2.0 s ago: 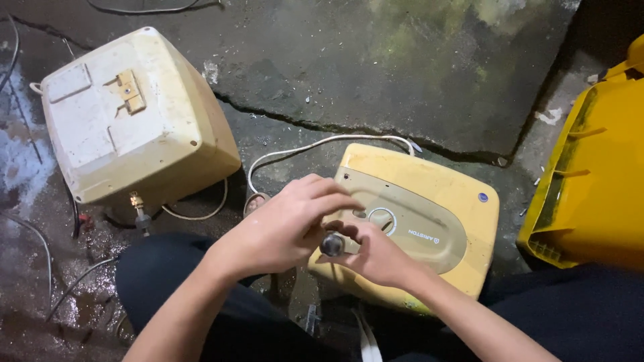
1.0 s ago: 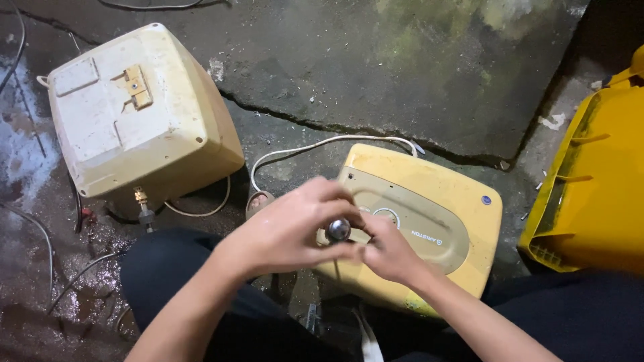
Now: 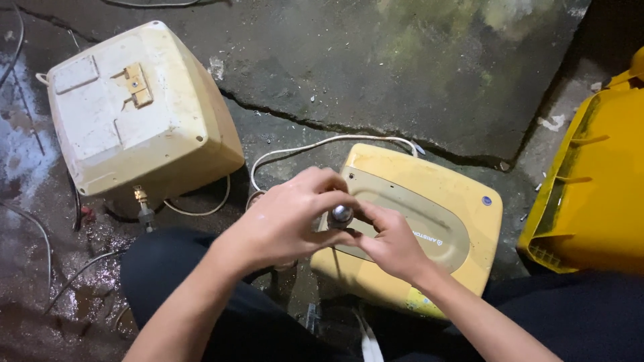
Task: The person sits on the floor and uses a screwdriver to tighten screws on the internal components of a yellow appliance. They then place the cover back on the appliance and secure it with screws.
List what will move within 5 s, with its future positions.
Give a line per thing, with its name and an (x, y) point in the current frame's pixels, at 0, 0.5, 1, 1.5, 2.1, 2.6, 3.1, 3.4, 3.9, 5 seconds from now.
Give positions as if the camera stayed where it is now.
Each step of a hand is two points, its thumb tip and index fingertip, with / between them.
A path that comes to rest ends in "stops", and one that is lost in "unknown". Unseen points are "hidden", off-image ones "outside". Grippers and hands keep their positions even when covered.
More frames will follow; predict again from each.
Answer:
screwdriver with grey and black handle: (341, 216) (342, 223) (339, 221) (335, 232) (344, 233) (342, 220) (344, 224) (346, 224) (344, 234) (343, 242)
left hand: (341, 236)/(342, 213) (345, 240)/(348, 223) (342, 243)/(341, 220) (333, 243)/(358, 237) (349, 246)/(354, 233) (339, 239)/(350, 221) (348, 248)/(360, 220) (353, 248)/(356, 218) (352, 247)/(357, 232) (341, 250)/(365, 243)
right hand: (341, 236)/(335, 216) (338, 243)/(337, 228) (339, 240)/(331, 225) (343, 240)/(331, 225) (337, 248)/(331, 226) (338, 242)/(335, 225) (332, 247)/(333, 228) (336, 249)/(335, 231) (338, 246)/(333, 232) (333, 254)/(330, 234)

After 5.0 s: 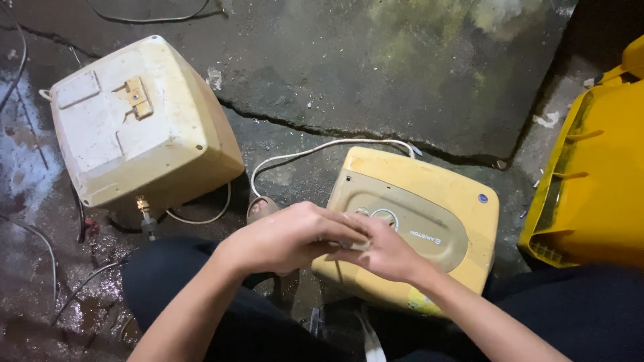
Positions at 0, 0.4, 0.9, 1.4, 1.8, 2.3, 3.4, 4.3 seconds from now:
left hand: (337, 253)/(360, 245) (376, 220)/(369, 240) (380, 212)/(350, 243) (377, 236)/(340, 260) (374, 231)/(332, 258) (390, 235)/(363, 264) (369, 204)/(361, 222) (374, 231)/(342, 265)
right hand: (331, 257)/(327, 238) (341, 251)/(334, 235) (344, 236)/(340, 235) (351, 257)/(333, 252) (345, 250)/(337, 245) (342, 247)/(341, 248) (337, 244)/(336, 243) (337, 256)/(331, 240)

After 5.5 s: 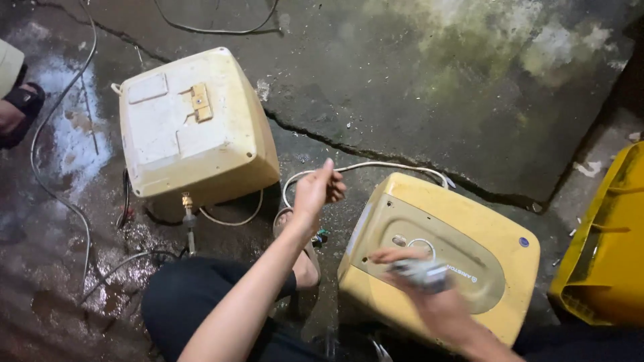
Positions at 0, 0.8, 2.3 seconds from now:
screwdriver with grey and black handle: (418, 271) (603, 231) (591, 252)
left hand: (328, 163)/(340, 181) (386, 236)/(367, 213) (428, 259)/(407, 203)
right hand: (393, 280)/(390, 262) (625, 229)/(610, 217) (601, 246)/(570, 231)

